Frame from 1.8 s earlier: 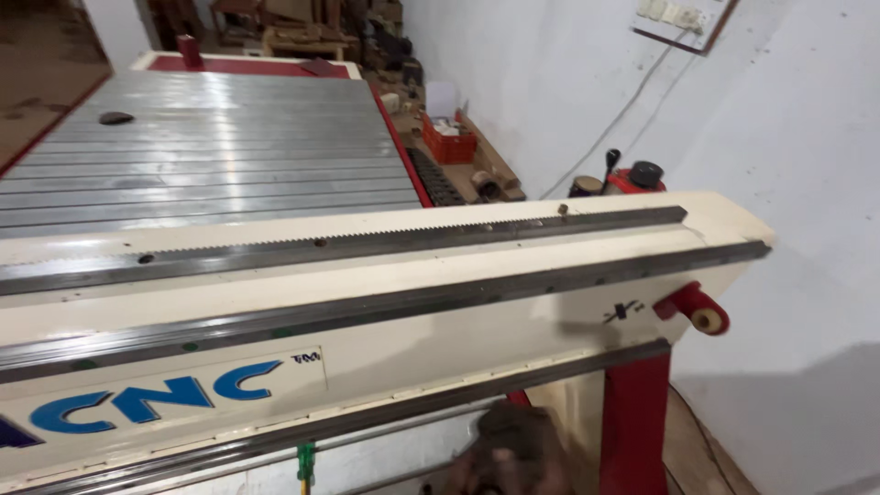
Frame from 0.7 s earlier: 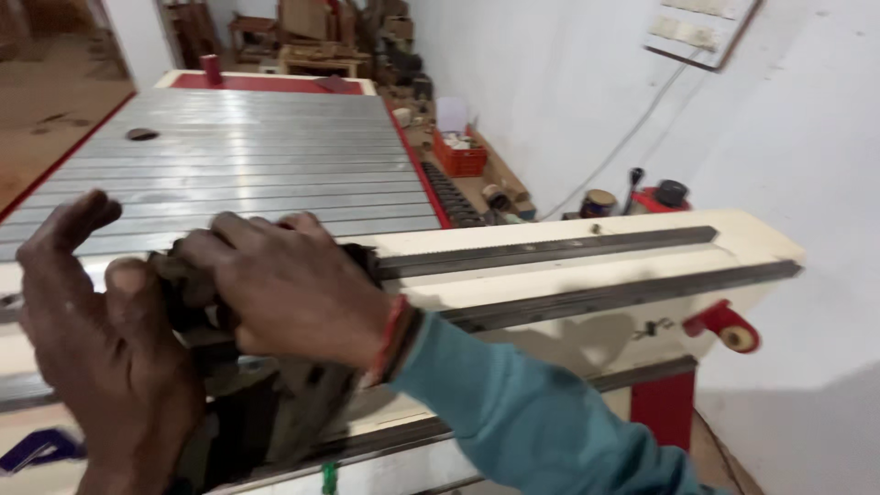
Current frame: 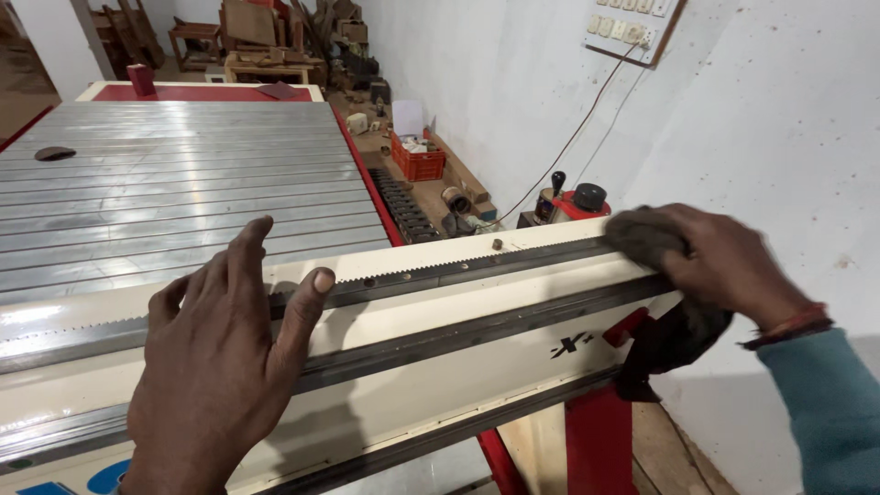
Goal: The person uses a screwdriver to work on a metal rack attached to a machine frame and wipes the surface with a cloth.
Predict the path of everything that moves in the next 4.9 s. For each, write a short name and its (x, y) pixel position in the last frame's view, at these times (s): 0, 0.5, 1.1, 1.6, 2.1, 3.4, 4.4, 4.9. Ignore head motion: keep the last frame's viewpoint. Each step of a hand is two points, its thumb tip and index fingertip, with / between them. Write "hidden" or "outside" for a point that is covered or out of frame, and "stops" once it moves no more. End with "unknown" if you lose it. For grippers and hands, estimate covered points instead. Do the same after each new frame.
dark cloth rag: (646, 245) (412, 277) (471, 273) (652, 276) (332, 296) (682, 313) outside (473, 287)
left hand: (317, 270)/(250, 228) (324, 270)/(276, 227) (291, 286)/(233, 246) (318, 285)/(258, 251) (319, 283)/(262, 244) (418, 298)/(348, 257) outside outside
right hand: (665, 252)/(646, 219) (413, 315)/(405, 267) (472, 295)/(458, 256) (638, 261)/(635, 226) (353, 334)/(340, 277) (743, 320)/(687, 285) outside (517, 317)/(505, 292)

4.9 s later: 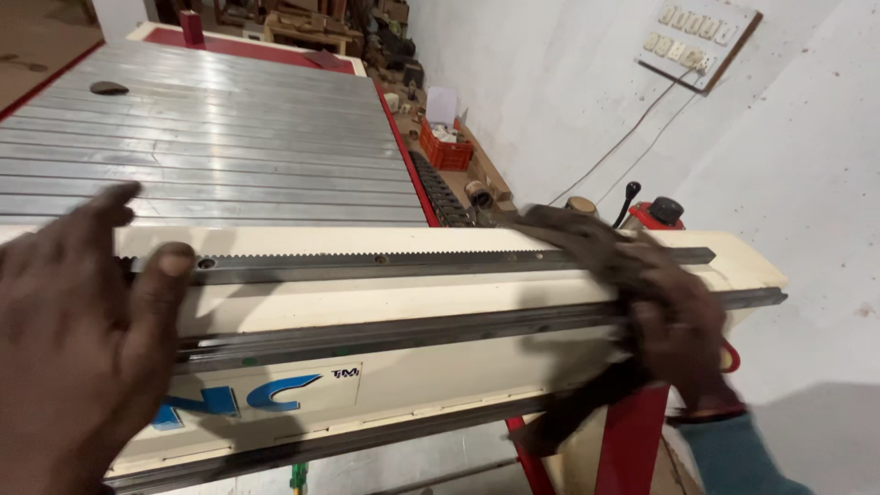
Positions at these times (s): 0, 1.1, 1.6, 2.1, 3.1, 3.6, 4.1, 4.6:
dark cloth rag: (598, 261) (666, 263) (786, 278) (701, 288) (703, 327) (702, 366) (728, 369) (719, 355)
left hand: (185, 237)/(109, 196) (556, 290)/(488, 214) (614, 294)/(543, 217) (727, 347)/(752, 291) (691, 407)/(690, 320) (680, 415)/(700, 393) (740, 433)/(718, 397) (686, 360)/(676, 336)
right hand: (641, 292)/(630, 268) (701, 302)/(700, 278) (843, 279)/(806, 277) (718, 354)/(694, 303) (695, 334)/(679, 312) (672, 347)/(659, 312) (694, 363)/(674, 310) (702, 357)/(698, 309)

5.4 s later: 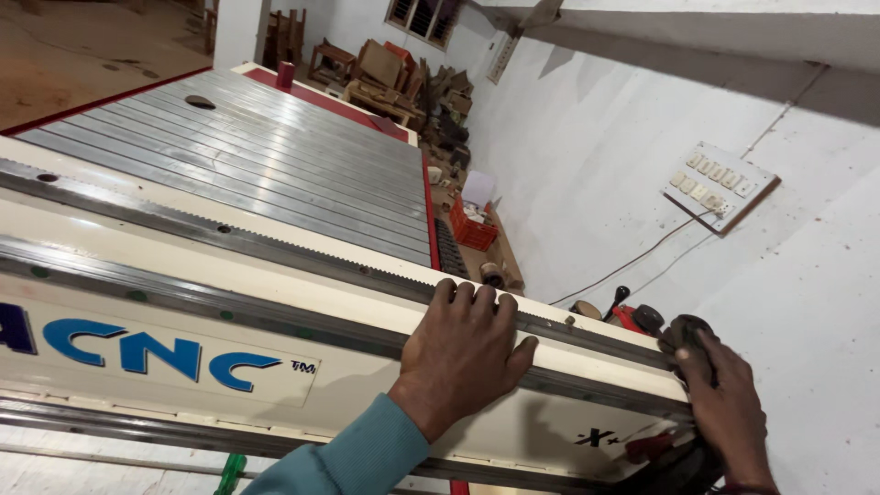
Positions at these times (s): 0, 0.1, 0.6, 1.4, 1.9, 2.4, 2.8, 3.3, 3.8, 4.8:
dark cloth rag: (687, 351) (692, 356) (751, 389) stops
green-handled screwdriver: (231, 474) (231, 474) (231, 474) (231, 474) (237, 492) outside outside outside outside (785, 347)
left hand: (529, 344)/(493, 317) (530, 349)/(493, 321) outside/(479, 475) outside outside outside outside outside (534, 487)/outside (566, 325)/(537, 318)
right hand: (685, 354)/(703, 336) (698, 356)/(727, 342) outside/(493, 484) outside outside outside outside outside (590, 486)/(582, 473) (667, 339)/(665, 338)

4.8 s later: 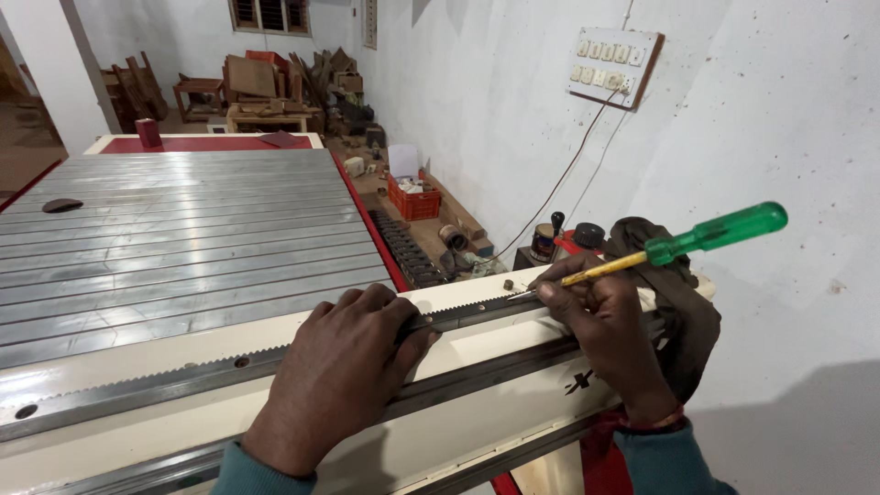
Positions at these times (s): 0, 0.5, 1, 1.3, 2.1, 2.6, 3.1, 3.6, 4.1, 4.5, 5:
green-handled screwdriver: (649, 254) (565, 182) (534, 176) (572, 194) (599, 225) (504, 199) (500, 197) (355, 264) (350, 231) (326, 249) (362, 258)
left hand: (427, 335)/(403, 335) (427, 333)/(408, 329) (425, 330)/(409, 329) (426, 332)/(406, 328) (425, 332)/(405, 327) (425, 332)/(408, 331) (419, 339)/(407, 333) (351, 256)/(390, 260) (372, 279)/(394, 284) (357, 268)/(379, 280) (363, 280)/(346, 255)
right hand: (546, 290)/(545, 288) (513, 268)/(519, 265) (508, 267)/(518, 269) (523, 266)/(529, 274) (515, 280)/(548, 300) (479, 268)/(483, 272) (478, 275)/(473, 276) (421, 332)/(416, 346) (390, 275)/(437, 309) (429, 292)/(467, 312) (541, 203)/(517, 210)

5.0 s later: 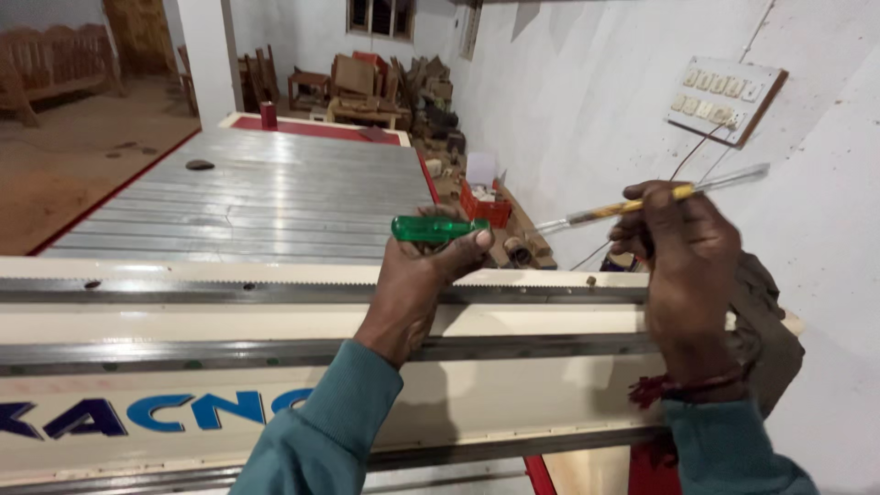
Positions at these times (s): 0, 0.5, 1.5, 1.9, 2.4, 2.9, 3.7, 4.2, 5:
green-handled screwdriver: (474, 230) (499, 225) (489, 224) (562, 163) (649, 157) (587, 185) (574, 210) (624, 214) (562, 233)
left hand: (486, 240)/(469, 221) (478, 230)/(480, 228) (477, 221)/(477, 221) (499, 234)/(499, 213) (518, 252)/(521, 271) (468, 221)/(481, 236) (491, 239)/(493, 242) (492, 244)/(498, 240) (481, 244)/(493, 236)
right hand: (651, 195)/(624, 202) (601, 223)/(579, 217) (632, 226)/(620, 191) (562, 223)/(544, 220) (595, 197)/(579, 192) (549, 240)/(550, 225) (549, 274)/(529, 265) (571, 254)/(564, 257) (535, 279)/(542, 268)

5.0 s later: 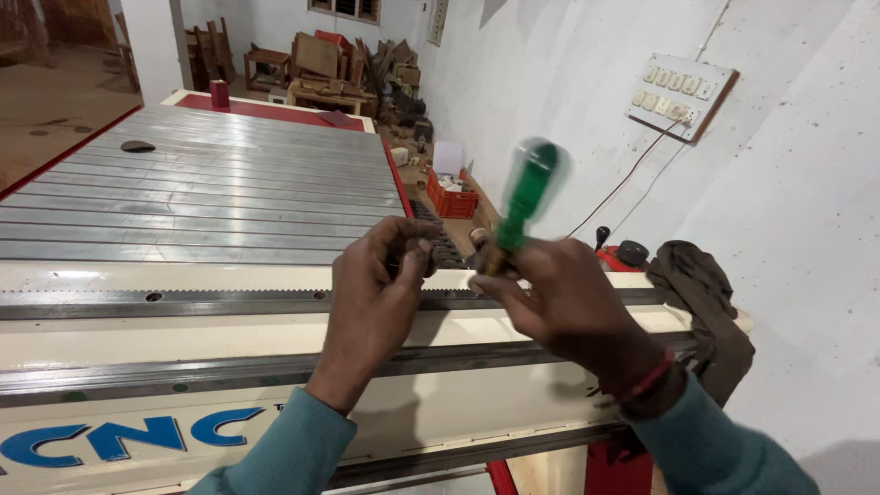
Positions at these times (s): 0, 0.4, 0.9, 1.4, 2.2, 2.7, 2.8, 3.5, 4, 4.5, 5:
green-handled screwdriver: (509, 234) (624, 357) (614, 242) (633, 255) (618, 174) (443, 174) (432, 193) (664, 239) (521, 170) (469, 190) (634, 320)
left hand: (421, 245)/(436, 235) (460, 277)/(451, 264) (441, 314)/(416, 307) (453, 334)/(429, 320) (455, 312)/(425, 306) (446, 290)/(423, 288) (442, 291)/(425, 286) (451, 287)/(429, 282) (454, 288)/(435, 286) (458, 289)/(439, 286) (452, 295)/(436, 286)
right hand: (480, 283)/(487, 271) (577, 292)/(575, 275) (568, 243)/(566, 237) (606, 259)/(598, 268) (563, 235)/(554, 250) (468, 235)/(491, 243) (470, 245)/(493, 254) (577, 254)/(566, 257) (508, 216)/(513, 239) (483, 248)/(511, 252) (556, 312)/(548, 286)

